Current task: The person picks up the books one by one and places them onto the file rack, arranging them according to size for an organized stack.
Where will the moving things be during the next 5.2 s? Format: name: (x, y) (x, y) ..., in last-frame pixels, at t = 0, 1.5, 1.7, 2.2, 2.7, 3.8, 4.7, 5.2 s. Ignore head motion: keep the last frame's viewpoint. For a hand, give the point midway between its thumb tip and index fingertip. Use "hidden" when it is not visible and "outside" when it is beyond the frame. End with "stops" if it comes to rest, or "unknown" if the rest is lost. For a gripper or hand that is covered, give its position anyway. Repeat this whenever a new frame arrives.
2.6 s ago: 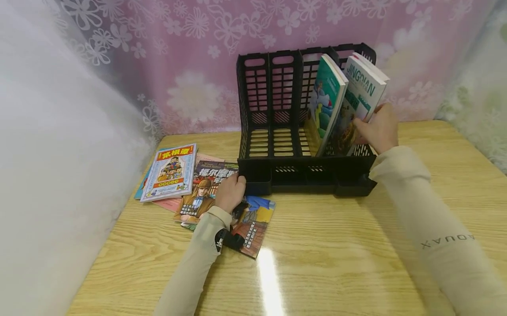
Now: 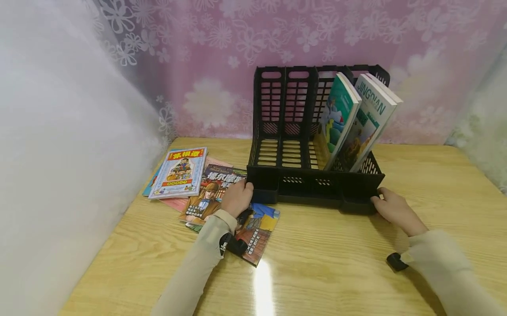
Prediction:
black Sherlock Holmes book with brown-coated detective on cover: (209, 195) (209, 196) (209, 196) (217, 183) (217, 160) (259, 115) (276, 123) (278, 125)
left hand: (255, 185) (239, 195) (236, 200) (228, 201) (219, 174) (260, 122) (282, 137) (287, 146)

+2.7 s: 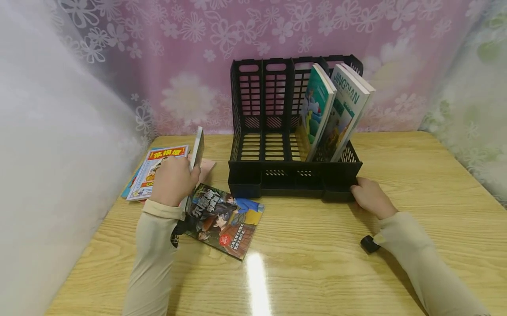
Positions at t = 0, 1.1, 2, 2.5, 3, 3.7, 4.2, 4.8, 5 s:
black Sherlock Holmes book with brown-coated detective on cover: (196, 158) (237, 110) (257, 117) (258, 120) (260, 121) stops
black Sherlock Holmes book with colorful anime cover: (223, 220) (223, 220) (223, 220) (223, 220) (223, 220) (223, 220) (224, 220) (231, 239) (230, 240)
left hand: (199, 172) (237, 117) (262, 132) (268, 141) (268, 149) (244, 173) (201, 207) (207, 245) (206, 237)

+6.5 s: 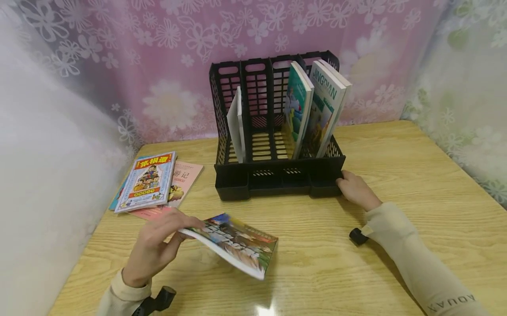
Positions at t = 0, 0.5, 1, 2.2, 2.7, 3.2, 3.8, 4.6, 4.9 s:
black Sherlock Holmes book with colorful anime cover: (234, 243) (183, 170) (180, 144) (209, 115) (219, 113) (224, 108) (234, 126) stops
left hand: (203, 229) (151, 145) (143, 121) (193, 100) (213, 92) (224, 100) (235, 115) (244, 118) (230, 118)

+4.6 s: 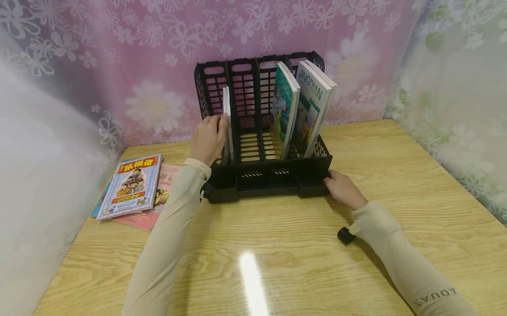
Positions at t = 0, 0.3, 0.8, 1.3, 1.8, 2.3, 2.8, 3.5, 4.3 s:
pale blue chess book with red and yellow title: (131, 186) (131, 186) (131, 186) (131, 186) (132, 187) (133, 179) (143, 153) (167, 136) (200, 137)
left hand: (231, 118) (217, 119) (180, 138) (161, 170) (161, 184) (155, 178) (151, 161) (160, 131) (187, 127)

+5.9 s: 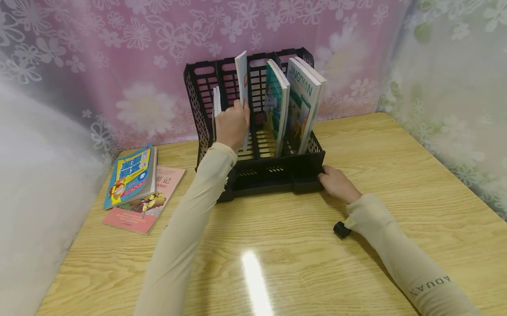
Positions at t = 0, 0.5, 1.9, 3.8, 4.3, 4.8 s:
pale blue chess book with red and yellow title: (243, 98) (248, 106) (250, 111) stops
left hand: (249, 107) (256, 115) (256, 124) unknown

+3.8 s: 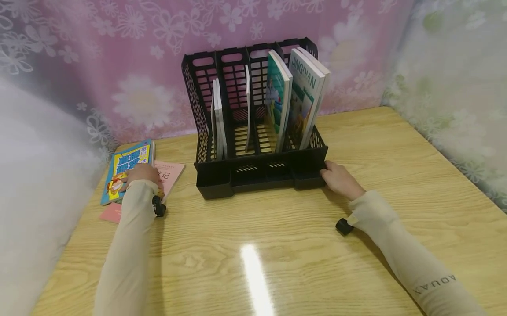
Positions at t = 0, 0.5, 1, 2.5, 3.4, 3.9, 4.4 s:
turquoise and yellow book: (128, 172) (126, 175) (127, 178) (151, 123) (174, 116) (191, 102) (220, 104)

